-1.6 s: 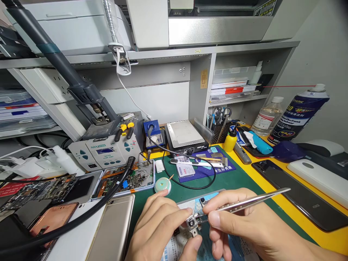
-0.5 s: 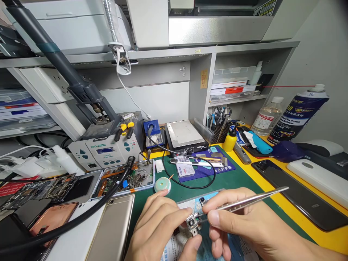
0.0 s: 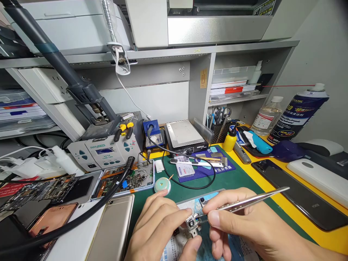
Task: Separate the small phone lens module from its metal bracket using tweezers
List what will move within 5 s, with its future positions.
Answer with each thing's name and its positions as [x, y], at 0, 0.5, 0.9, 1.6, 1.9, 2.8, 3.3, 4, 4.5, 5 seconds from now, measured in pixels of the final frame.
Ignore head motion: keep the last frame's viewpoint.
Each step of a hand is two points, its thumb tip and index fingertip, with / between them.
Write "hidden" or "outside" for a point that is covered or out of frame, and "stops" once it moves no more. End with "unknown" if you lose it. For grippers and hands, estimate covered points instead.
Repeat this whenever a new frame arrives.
left hand: [186, 233]/[192, 216] [187, 234]/[191, 217] [187, 233]/[191, 217] [184, 233]/[193, 216] [202, 250]/[196, 211] [187, 232]/[192, 216] stops

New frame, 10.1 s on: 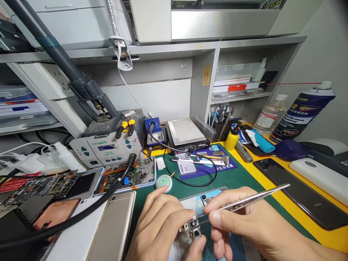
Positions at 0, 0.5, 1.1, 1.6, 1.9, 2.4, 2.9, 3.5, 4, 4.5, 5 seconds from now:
right hand: [207, 217]/[207, 223] [209, 218]/[207, 224] [207, 219]/[206, 224] [207, 218]/[206, 226] [208, 218]/[206, 225] [207, 215]/[205, 224] [206, 215]/[205, 224] [208, 216]/[206, 225] [207, 214]/[206, 223] [208, 210]/[207, 222] [205, 211]/[206, 222]

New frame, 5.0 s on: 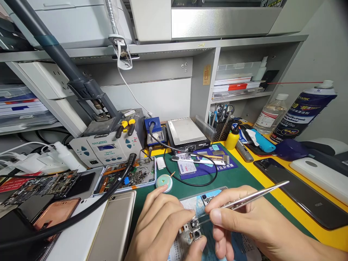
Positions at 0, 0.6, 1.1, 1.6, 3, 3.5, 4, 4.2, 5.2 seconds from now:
right hand: [206, 211]/[206, 222] [208, 214]/[208, 221] [207, 212]/[207, 222] [207, 210]/[208, 220] [209, 211]/[209, 220] [209, 214]/[210, 225] [209, 213]/[211, 224] [209, 216]/[211, 224] [208, 219]/[208, 225]

